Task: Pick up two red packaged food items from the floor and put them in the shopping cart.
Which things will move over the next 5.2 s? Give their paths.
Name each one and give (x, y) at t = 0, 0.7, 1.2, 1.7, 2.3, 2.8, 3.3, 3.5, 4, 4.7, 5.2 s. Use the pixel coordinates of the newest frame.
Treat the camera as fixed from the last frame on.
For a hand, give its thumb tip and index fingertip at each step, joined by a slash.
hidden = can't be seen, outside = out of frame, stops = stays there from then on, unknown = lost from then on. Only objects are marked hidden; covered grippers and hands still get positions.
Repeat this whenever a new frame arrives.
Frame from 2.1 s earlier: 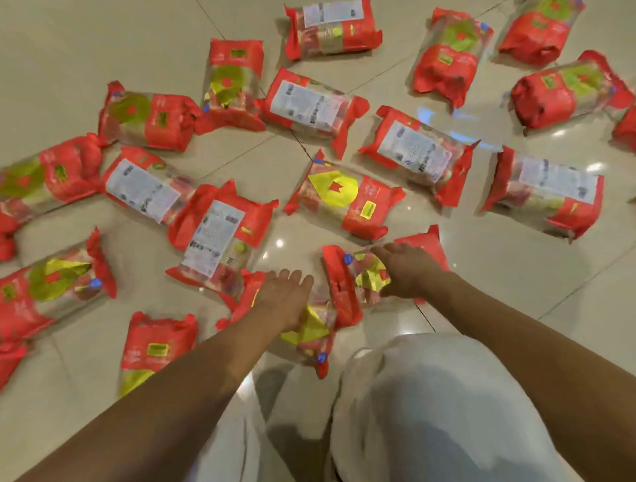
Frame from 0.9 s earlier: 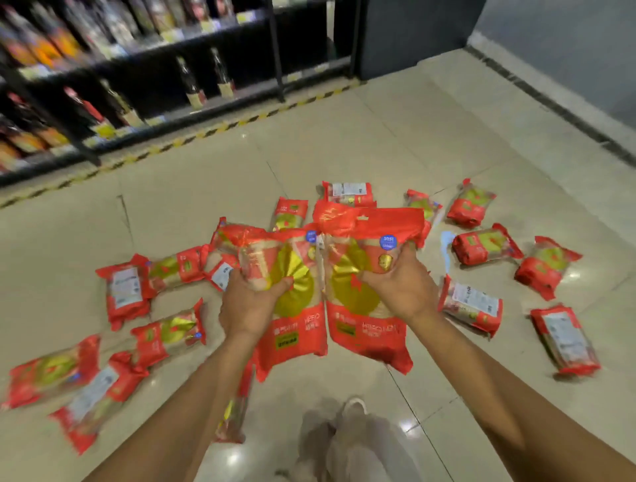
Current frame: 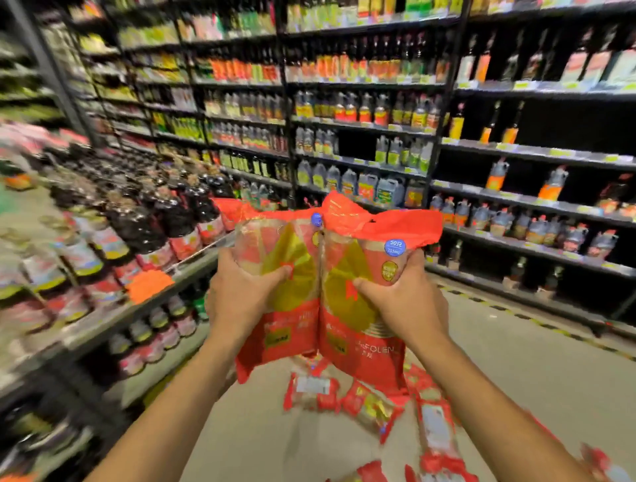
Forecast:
red and gold package: (278, 288) outside hidden hidden hidden hidden hidden hidden hidden hidden hidden
red and gold package: (368, 293) (161, 478) hidden hidden hidden hidden hidden hidden hidden hidden hidden
left hand: (296, 265)/(250, 255) outside unknown
right hand: (351, 277)/(395, 254) outside/(156, 373) unknown

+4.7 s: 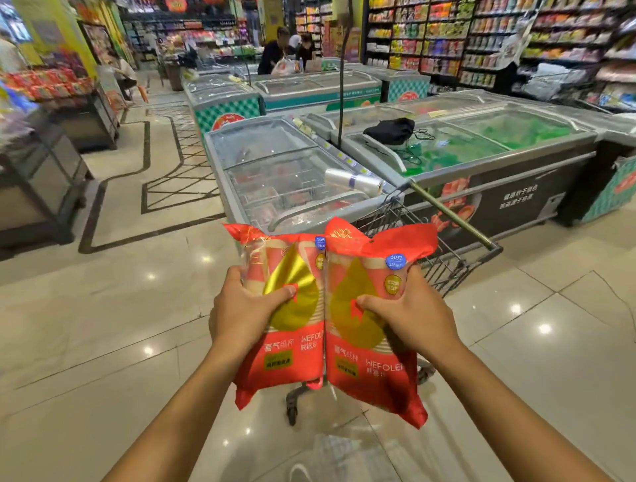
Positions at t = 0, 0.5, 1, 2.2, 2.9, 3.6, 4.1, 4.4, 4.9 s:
red and gold package: (281, 310) (269, 245) (284, 270) (286, 308) (286, 308) hidden hidden hidden hidden
red and gold package: (376, 318) (335, 235) (333, 255) (323, 272) hidden hidden hidden hidden hidden
left hand: (298, 283)/(259, 272) (275, 221)/(254, 223) (287, 248)/(262, 252) (294, 260)/(279, 254) (116, 215)/(72, 197) outside unknown
right hand: (356, 298)/(390, 277) (328, 224)/(344, 213) (328, 247)/(340, 245) (317, 258)/(324, 251) (126, 212)/(119, 184) outside unknown

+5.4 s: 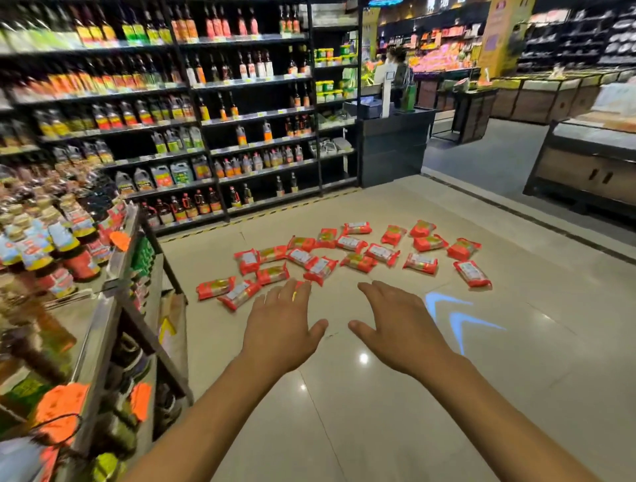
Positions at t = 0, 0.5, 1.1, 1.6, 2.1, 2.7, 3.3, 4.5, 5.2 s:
red and gold package: (300, 295) (300, 295) (300, 295) (300, 295) (300, 295) (300, 295) (300, 295) (304, 292) (275, 193)
red package with white label: (320, 269) (320, 269) (320, 269) (320, 269) (320, 269) (320, 269) (320, 269) (320, 271) (291, 184)
left hand: (329, 314)/(308, 273) (352, 244)/(332, 221) (340, 193)/(327, 180) (359, 172)/(348, 161) (363, 158)/(352, 150) (320, 173)/(308, 170) (299, 200)/(287, 198) (307, 283)/(297, 289) (274, 187)/(264, 191)
right hand: (348, 316)/(359, 277) (371, 243)/(373, 219) (353, 193)/(355, 181) (369, 171)/(370, 162) (372, 155)/(368, 147) (331, 164)/(324, 158) (311, 192)/(303, 188) (313, 271)/(312, 272) (282, 175)/(283, 174)

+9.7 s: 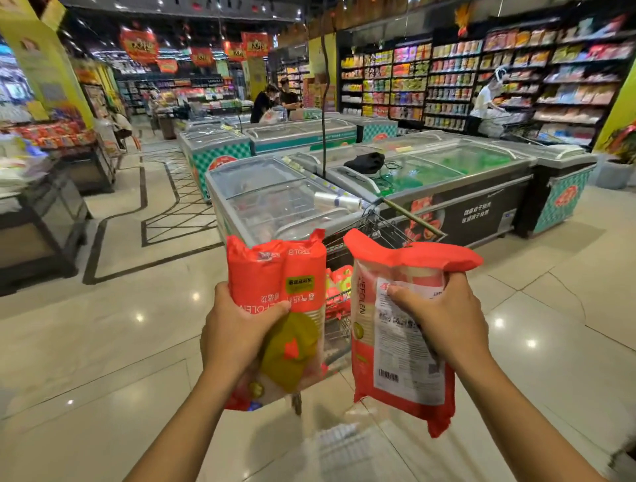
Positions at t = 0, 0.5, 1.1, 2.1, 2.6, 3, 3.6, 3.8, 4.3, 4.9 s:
red and gold package: (277, 320) (306, 238) (303, 218) (321, 275) (321, 278) (321, 278) hidden hidden hidden hidden
red package with white label: (405, 330) (399, 213) (347, 193) (345, 254) (337, 227) (337, 227) hidden hidden hidden hidden
left hand: (293, 299)/(246, 283) (309, 232)/(275, 228) (307, 217)/(286, 216) (320, 267)/(308, 276) (314, 245)/(301, 241) (259, 194)/(239, 190) (167, 239)/(118, 229) (170, 279)/(112, 282) outside unknown
right hand: (387, 286)/(423, 274) (385, 216)/(404, 213) (349, 202)/(358, 200) (342, 260)/(348, 263) (324, 240)/(328, 235) (258, 195)/(255, 182) (170, 236)/(136, 218) (170, 275)/(117, 259) (152, 467)/outside unknown

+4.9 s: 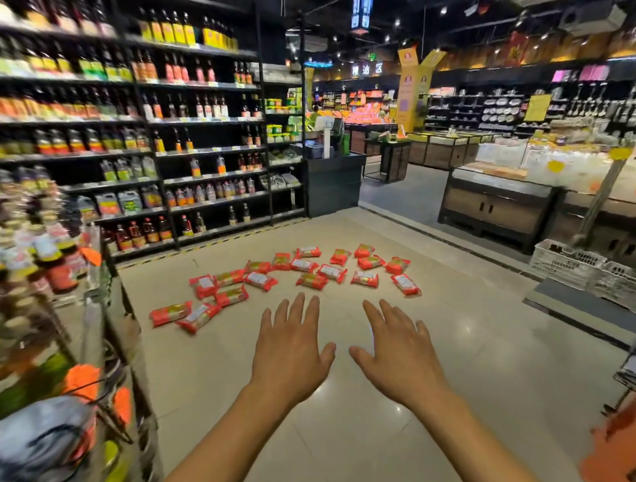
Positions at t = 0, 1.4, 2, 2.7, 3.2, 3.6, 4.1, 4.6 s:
left hand: (336, 333)/(315, 285) (260, 227)/(241, 211) (234, 207)/(220, 194) (218, 186)/(206, 175) (204, 186)/(192, 177) (194, 196)/(184, 190) (195, 238)/(188, 234) (211, 300)/(203, 301)
right hand: (349, 339)/(366, 292) (270, 223)/(270, 206) (242, 204)/(243, 192) (227, 185)/(226, 176) (212, 184)/(212, 176) (203, 192)/(203, 187) (210, 232)/(210, 229) (222, 288)/(218, 284)

